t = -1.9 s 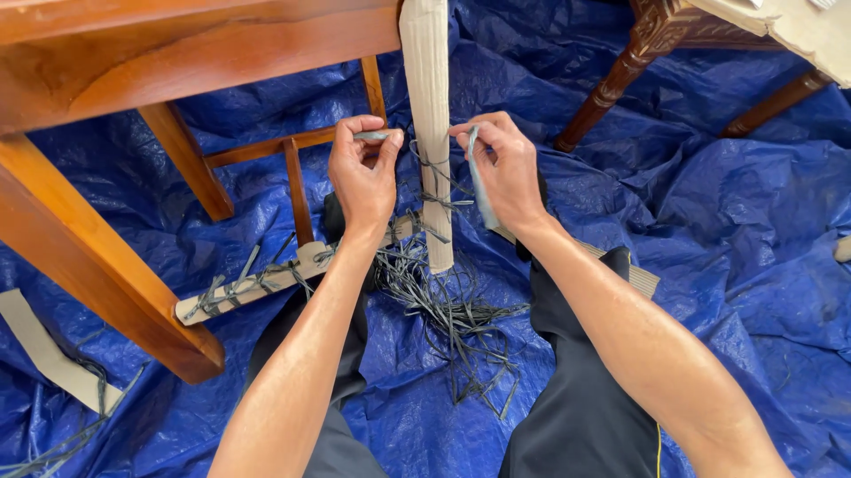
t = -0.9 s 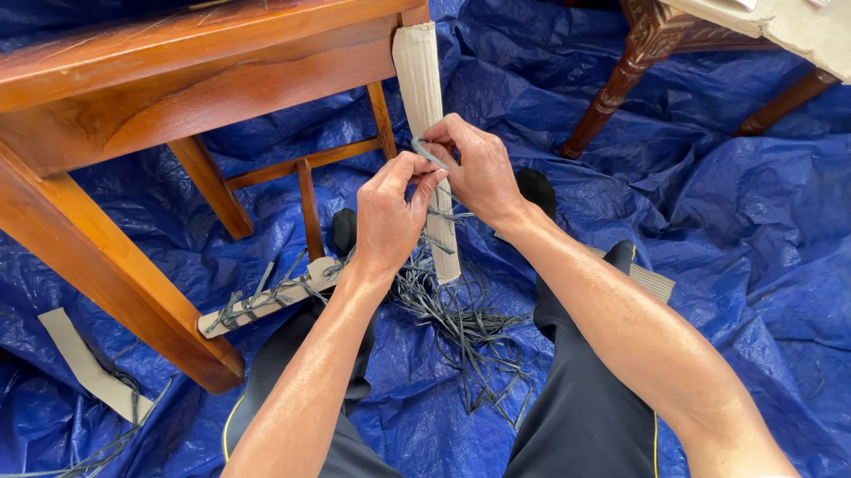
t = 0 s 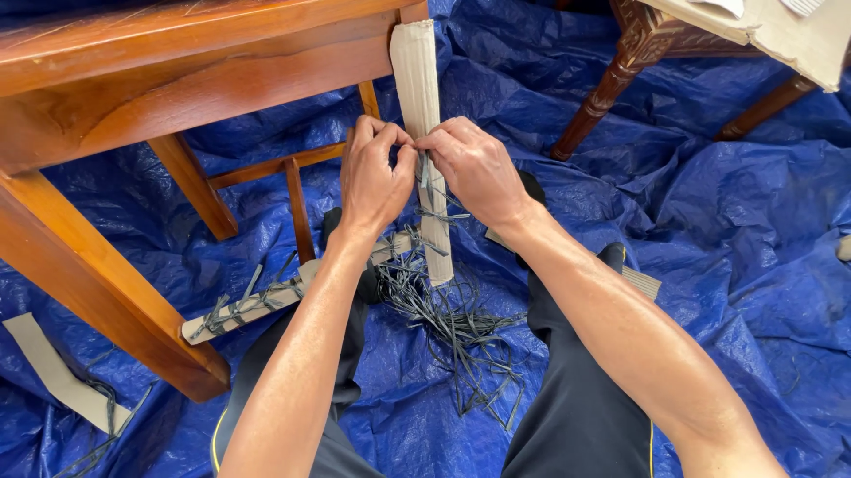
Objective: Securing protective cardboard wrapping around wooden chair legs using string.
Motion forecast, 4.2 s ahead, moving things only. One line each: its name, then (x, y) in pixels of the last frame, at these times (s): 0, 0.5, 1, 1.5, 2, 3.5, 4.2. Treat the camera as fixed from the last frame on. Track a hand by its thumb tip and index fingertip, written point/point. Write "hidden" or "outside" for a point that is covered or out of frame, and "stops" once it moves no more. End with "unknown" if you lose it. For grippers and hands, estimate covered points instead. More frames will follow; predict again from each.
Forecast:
grey plastic string piece: (420, 151) (423, 137) (422, 141) (421, 137) (427, 133) (419, 124) (428, 134)
left hand: (410, 147)/(406, 149) (407, 136)/(410, 144) (374, 134)/(378, 137) (355, 118)/(364, 127) (417, 145)/(413, 125) (422, 120)/(404, 94) (423, 144)/(417, 126)
right hand: (428, 154)/(421, 145) (434, 149)/(436, 145) (454, 146)/(458, 147) (450, 150)/(452, 151) (438, 135)/(437, 132) (420, 142)/(419, 132) (425, 122)/(431, 122)

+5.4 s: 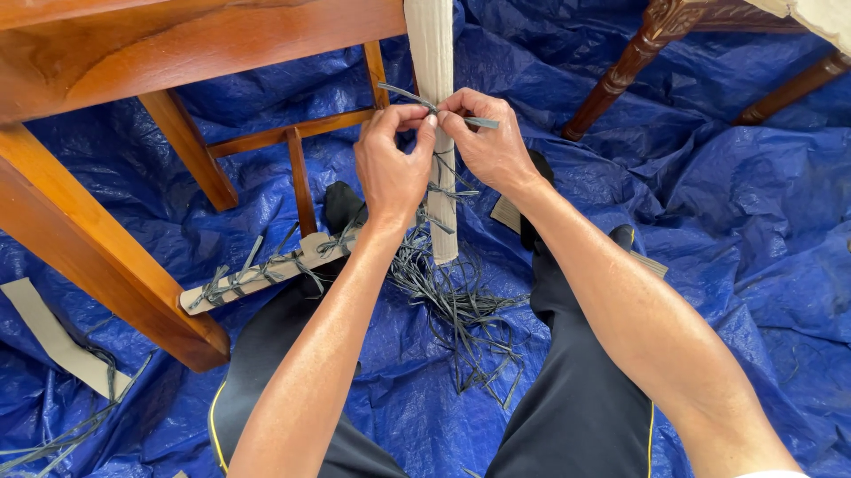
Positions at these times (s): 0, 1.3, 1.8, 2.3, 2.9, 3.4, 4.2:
grey plastic string piece: hidden hidden hidden hidden (484, 259) (514, 102) (464, 49)
left hand: (429, 116)/(420, 116) (410, 127)/(402, 125) (366, 134)/(347, 124) (369, 183)/(352, 168) (366, 178)/(348, 164) (381, 114)/(377, 113) (377, 58)/(355, 41)
right hand: (441, 113)/(440, 116) (466, 88)/(477, 95) (460, 184)/(486, 173) (440, 305)/(460, 300) (484, 265)/(486, 269) (520, 110)/(513, 113) (486, 42)/(472, 36)

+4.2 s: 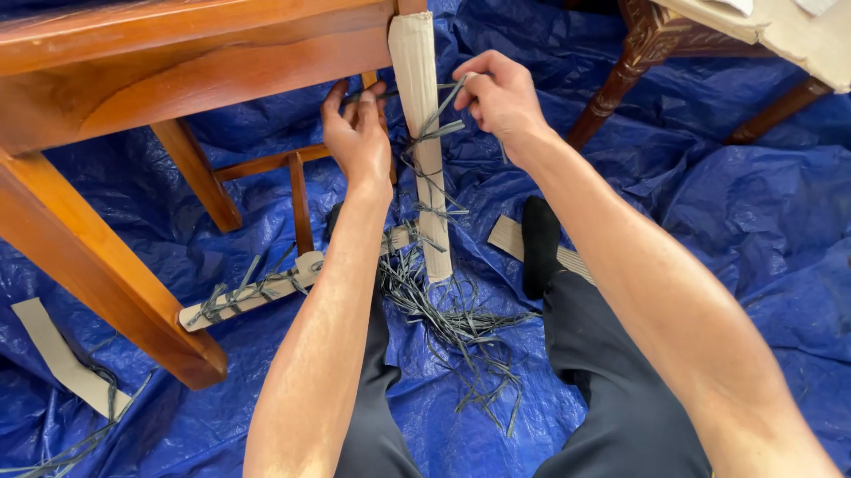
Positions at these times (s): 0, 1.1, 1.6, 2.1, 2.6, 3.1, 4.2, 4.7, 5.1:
grey plastic string piece: (449, 86) (434, 72) (408, 105) (411, 100) (416, 110) (417, 106) (425, 107) (417, 106) (408, 101)
left hand: (370, 94)/(351, 79) (397, 96)/(396, 80) (411, 111)/(408, 96) (405, 105)/(399, 88) (435, 139)/(435, 127) (381, 78)/(382, 53) (388, 100)/(391, 104) (355, 108)/(357, 115) (385, 100)/(387, 107)
right hand: (469, 80)/(456, 75) (469, 39)/(461, 60) (415, 106)/(415, 99) (429, 107)/(428, 105) (430, 108)/(427, 100) (423, 114)/(421, 112) (443, 113)/(450, 114) (434, 98)/(443, 105) (411, 95)/(416, 96)

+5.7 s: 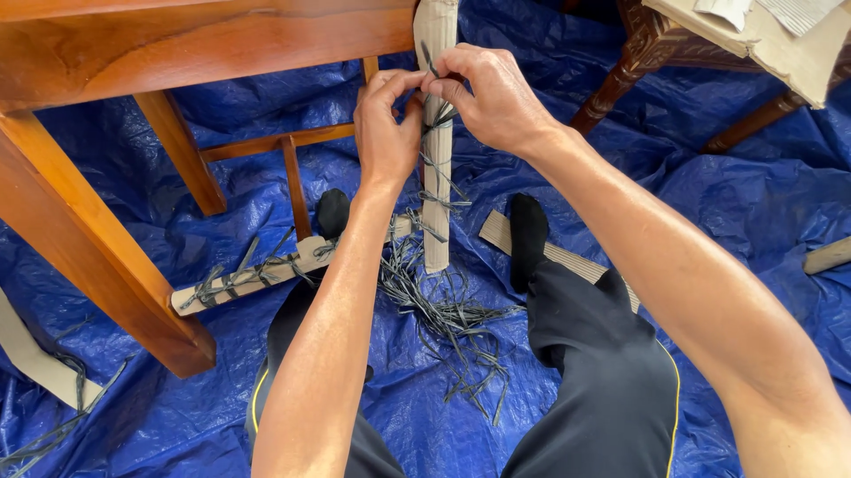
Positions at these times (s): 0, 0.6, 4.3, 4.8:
grey plastic string piece: (432, 76) (428, 89) (496, 214) (496, 214)
bundle of grey plastic strings: (444, 312) (444, 312) (462, 370) (459, 350)
left hand: (415, 92)/(422, 73) (426, 84)/(420, 87) (316, 102)/(296, 82) (376, 187)/(377, 164)
right hand: (432, 86)/(442, 85) (435, 78)/(444, 79) (482, 404)/(479, 399) (477, 377)/(475, 370)

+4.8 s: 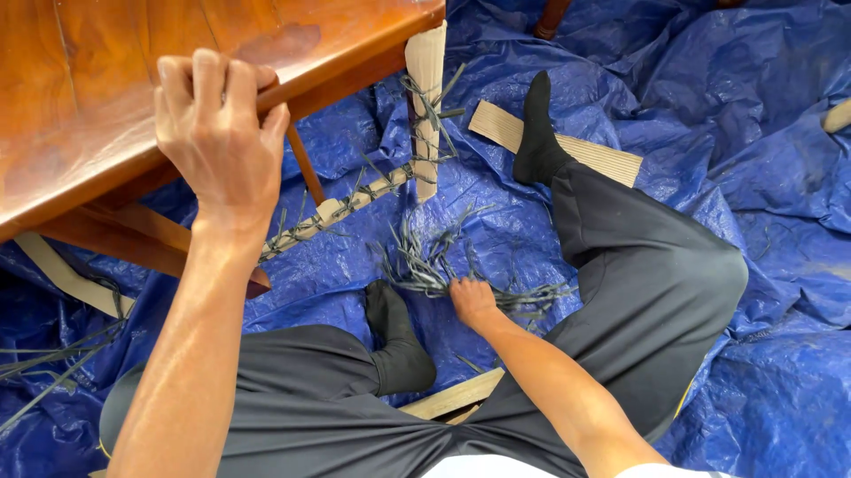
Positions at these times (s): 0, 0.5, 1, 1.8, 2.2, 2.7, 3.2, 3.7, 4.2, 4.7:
bundle of grey plastic strings: (441, 272) (433, 260) (422, 305) (431, 290) (431, 289) (445, 258) (440, 252) (444, 240) (451, 255) (451, 255)
grey plastic string piece: hidden hidden hidden hidden hidden hidden hidden hidden (481, 238) (462, 277)
left hand: (277, 117)/(262, 90) (311, 151)/(306, 145) (300, 147)/(297, 142) (330, 164)/(317, 145) (434, 310)/(438, 303) (431, 280)/(432, 263) (437, 275)/(432, 255) (435, 279)/(433, 261) (448, 294)/(455, 292) (462, 293)/(461, 293)
right hand: (460, 296)/(459, 290) (452, 282)/(449, 274) (442, 316)/(441, 318) (453, 294)/(447, 285) (466, 277)/(467, 263) (500, 316)/(530, 326) (486, 318)/(490, 315) (458, 337)/(457, 334) (491, 220)/(495, 223) (463, 263)/(467, 261)

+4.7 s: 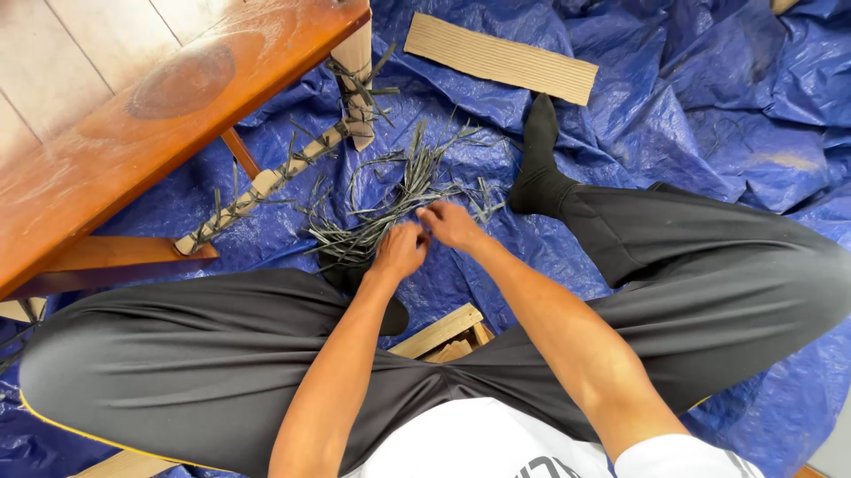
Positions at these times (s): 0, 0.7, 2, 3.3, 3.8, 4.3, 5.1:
grey plastic string piece: (423, 223) (425, 111) outside (388, 74) (370, 68) (362, 73) (370, 55)
left hand: (424, 241)/(424, 240) (452, 148)/(447, 124) (340, 69)/(334, 57) (355, 68)/(368, 82) (372, 86)/(371, 92) (390, 99)/(386, 102) (363, 80)/(364, 44)
right hand: (423, 208)/(428, 206) (413, 23)/(408, 72) outside (411, 68)/(420, 64) (389, 77)/(383, 59) (381, 73)/(365, 60) (387, 78)/(381, 65)

